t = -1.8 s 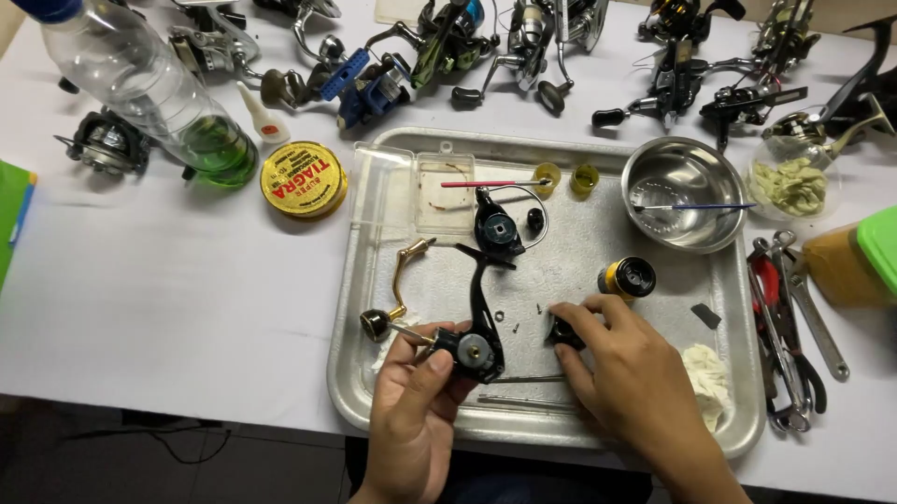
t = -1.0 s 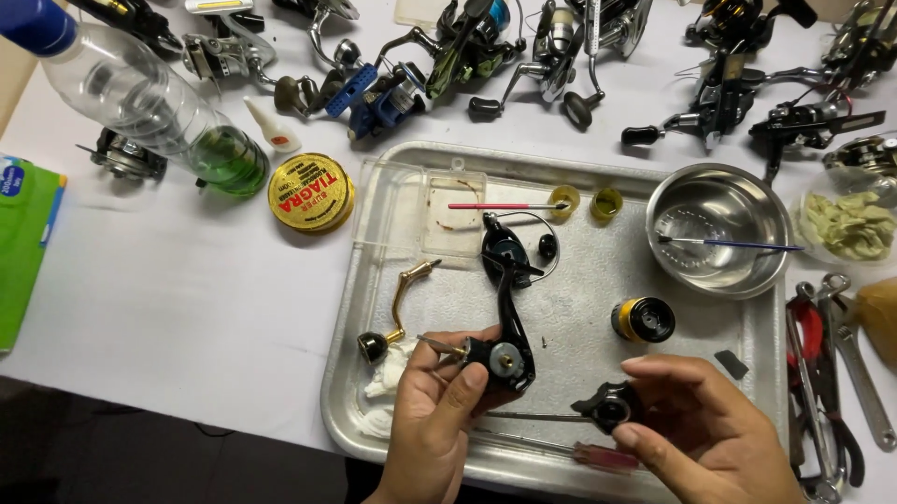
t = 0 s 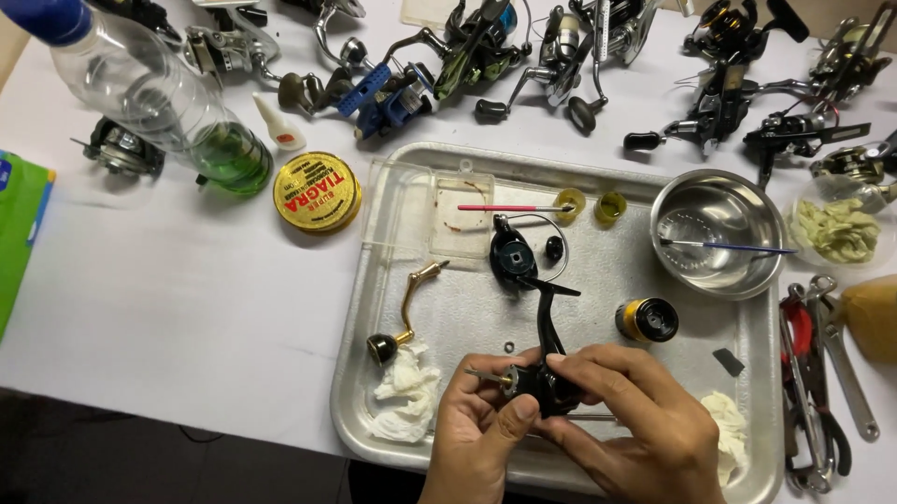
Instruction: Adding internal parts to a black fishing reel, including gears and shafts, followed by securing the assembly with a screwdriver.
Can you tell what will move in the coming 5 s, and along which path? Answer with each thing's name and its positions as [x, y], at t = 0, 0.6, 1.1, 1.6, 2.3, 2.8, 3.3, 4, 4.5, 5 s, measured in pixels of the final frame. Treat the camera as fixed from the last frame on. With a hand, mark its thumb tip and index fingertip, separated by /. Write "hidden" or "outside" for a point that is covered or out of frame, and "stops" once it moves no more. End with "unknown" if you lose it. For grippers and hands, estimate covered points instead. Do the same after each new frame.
black fishing reel body: [544, 384] [539, 369] [554, 376] [551, 390] [553, 395] [548, 397] [554, 409] [552, 402] [544, 398] [530, 398]
black reel side cover: [555, 388] [547, 374] [563, 380] [561, 395] [558, 402] [550, 408] [556, 420] [557, 412] [543, 412] [530, 411]
left hand: [531, 399]/[520, 372] [519, 387]/[515, 360] [528, 394]/[520, 365] [529, 407]/[518, 376] [544, 421]/[528, 375] [551, 423]/[528, 369] [554, 440]/[539, 384] [549, 434]/[530, 369] [540, 434]/[528, 374] [530, 424]/[510, 379]
right hand: [543, 409]/[555, 361] [525, 389]/[553, 346] [538, 403]/[567, 352] [539, 418]/[569, 365] [566, 422]/[562, 380] [564, 415]/[556, 384] [571, 425]/[568, 397] [569, 420]/[566, 387] [556, 423]/[555, 383] [529, 429]/[545, 391]

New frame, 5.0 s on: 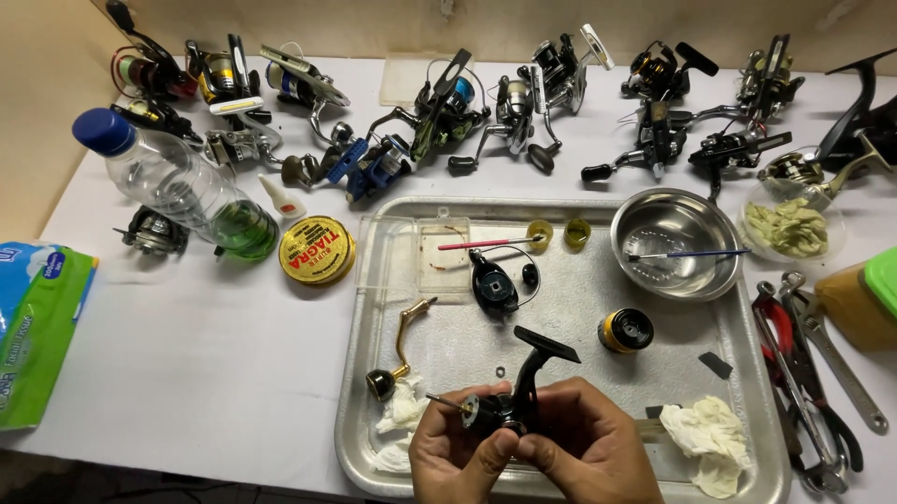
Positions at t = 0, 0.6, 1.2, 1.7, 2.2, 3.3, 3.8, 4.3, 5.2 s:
black fishing reel body: [514, 410] [516, 411] [521, 415] [523, 414] [510, 409] [538, 399] [544, 397] [520, 407] [520, 439]
black reel side cover: [516, 423] [518, 425] [521, 429] [523, 427] [509, 419] [529, 406] [536, 403] [521, 413] [528, 419]
left hand: [511, 431]/[494, 394] [517, 432]/[497, 397] [511, 434]/[502, 393] [516, 432]/[504, 394] [506, 430]/[491, 387] [516, 424]/[509, 392] [523, 427]/[515, 404] [506, 422]/[500, 389] [522, 458]/[509, 423]
right hand: [518, 442]/[531, 405] [521, 450]/[532, 407] [511, 447]/[523, 403] [517, 450]/[530, 412] [519, 451]/[518, 401] [561, 385]/[528, 375] [568, 371]/[534, 395] [529, 444]/[521, 382] [548, 458]/[546, 411]

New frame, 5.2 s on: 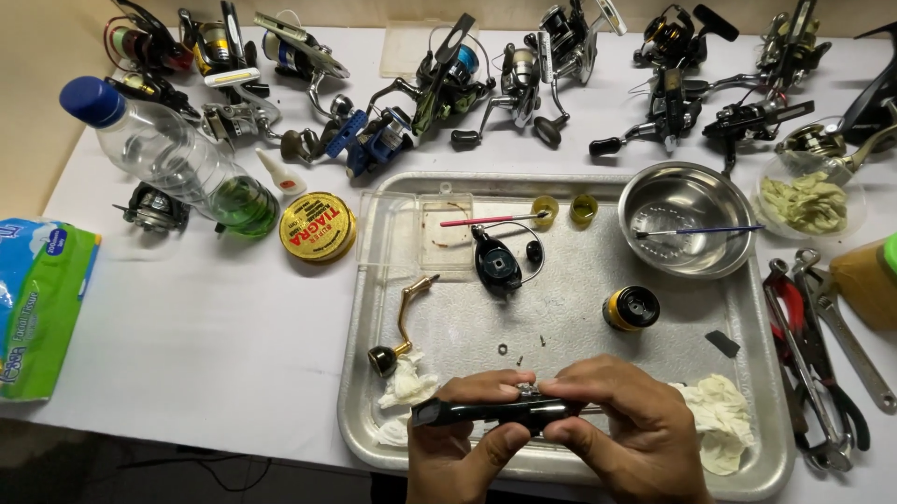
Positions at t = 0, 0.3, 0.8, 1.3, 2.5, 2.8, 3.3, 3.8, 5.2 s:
black fishing reel body: [521, 412] [522, 414] [504, 388] [506, 390] [520, 367] [515, 365] [515, 361] [521, 378] [513, 357]
black reel side cover: [530, 392] [531, 393] [520, 394] [524, 394] [531, 371] [526, 368] [525, 364] [536, 380] [548, 372]
left hand: [522, 430]/[510, 395] [525, 432]/[510, 403] [487, 379]/[507, 357] [495, 370]/[511, 358] [479, 417]/[501, 345] [507, 384]/[495, 351] [508, 393]/[489, 357] [519, 405]/[503, 369] [508, 380]/[493, 346]
right hand: [549, 431]/[548, 384] [552, 433]/[550, 387] [533, 415]/[524, 364] [529, 390]/[512, 364] [518, 394]/[503, 344] [512, 389]/[500, 349] [523, 380]/[526, 339] [533, 385]/[530, 356] [547, 397]/[536, 359]

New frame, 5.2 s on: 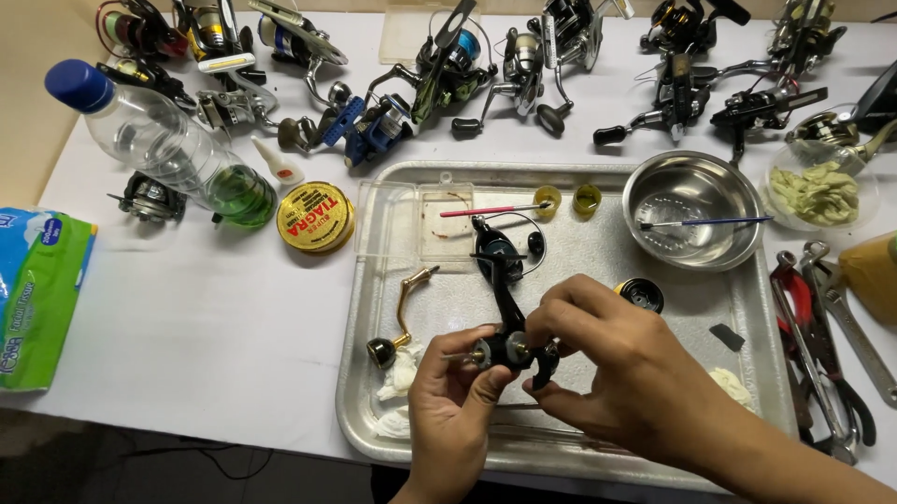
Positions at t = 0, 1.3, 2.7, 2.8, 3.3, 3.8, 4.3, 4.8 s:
black fishing reel body: [512, 346] [420, 354] [465, 372] [467, 372] [512, 390] [510, 397] [514, 386] [468, 334]
black reel side cover: [547, 361] [560, 374] stops
small bent metal lever: hidden [508, 327] [570, 376] [573, 365] [567, 372] [562, 379] [556, 385] [559, 335]
left hand: [506, 369]/[491, 335] [388, 368]/[392, 341] [429, 382]/[439, 353] [429, 382]/[439, 353] [473, 403]/[483, 366] [470, 397]/[487, 364] [475, 389]/[492, 356] [436, 354]/[438, 328]
right hand: [546, 387]/[534, 348] [557, 396]/[572, 370] [582, 386]/[583, 381] [580, 376]/[585, 368] [557, 386]/[546, 373] [551, 388]/[538, 376] [564, 386]/[547, 377] [569, 349]/[560, 320]

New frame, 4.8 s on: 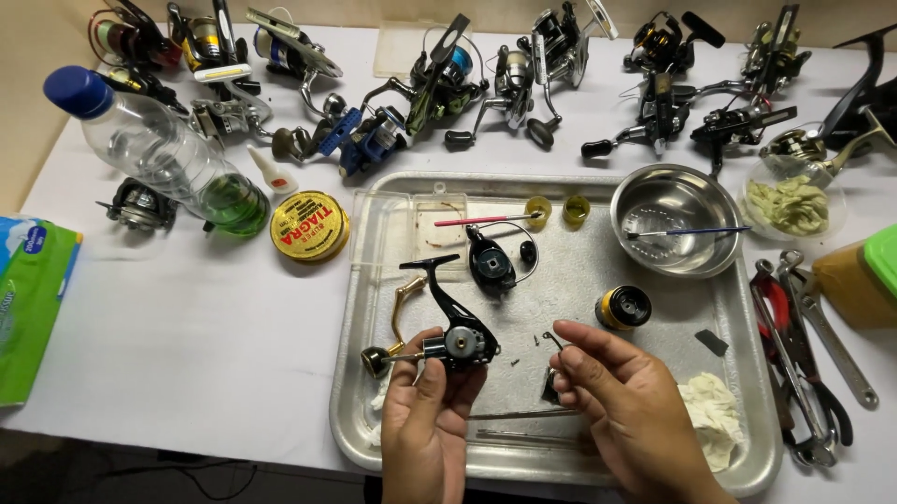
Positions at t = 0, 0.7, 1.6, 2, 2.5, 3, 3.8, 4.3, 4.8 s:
black fishing reel body: [465, 342] [500, 374] [519, 385] [517, 389] [491, 375] [445, 364] [480, 369] [489, 370] [507, 384]
black reel side cover: [554, 382] [554, 382] [554, 382] [554, 382] [554, 382] [563, 381] [568, 404] [565, 406] [530, 415]
small bent metal lever: [554, 342] [550, 374] hidden hidden hidden hidden hidden hidden hidden
left hand: [434, 362]/[435, 336] [467, 398]/[470, 359] [502, 421]/[491, 379] [498, 428]/[487, 382] [461, 402]/[461, 366] [413, 387]/[415, 355] [451, 384]/[453, 354] [463, 386]/[463, 356] [483, 402]/[488, 368]
right hand: [565, 355]/[555, 327] [571, 383]/[565, 370] [549, 382]/[546, 373] [546, 386]/[546, 380] [580, 373]/[568, 365] [555, 406]/[554, 357] [558, 424]/[552, 393] [550, 421]/[552, 389] [523, 429]/[535, 381]

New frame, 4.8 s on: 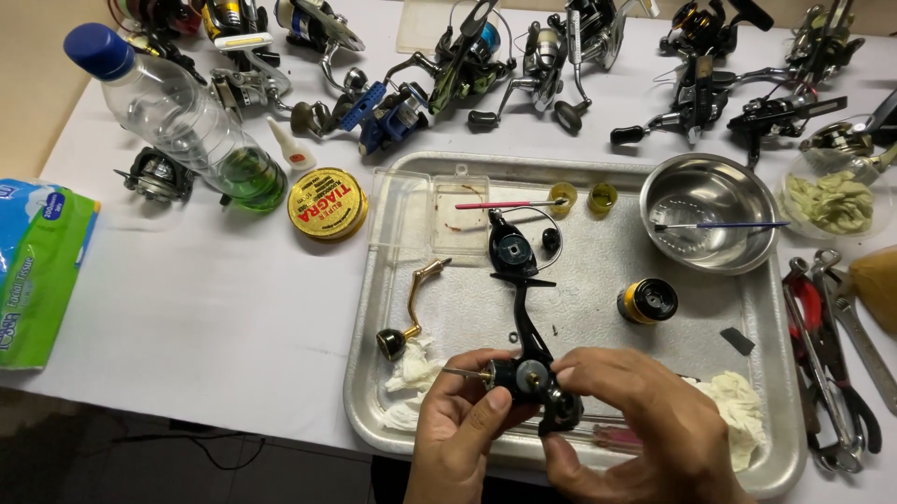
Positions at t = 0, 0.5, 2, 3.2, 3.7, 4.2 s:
black fishing reel body: [530, 374] [537, 385] stops
black reel side cover: [559, 407] [550, 390] stops
left hand: [505, 391]/[510, 356] [513, 403]/[515, 366] [520, 407]/[521, 368] [531, 412]/[528, 374] [529, 407]/[523, 373] [538, 413]/[525, 365]
right hand: [549, 420]/[566, 373] [528, 407]/[553, 366] [536, 411]/[560, 375] [542, 414]/[569, 394] [540, 412]/[569, 382] [577, 417]/[576, 357]

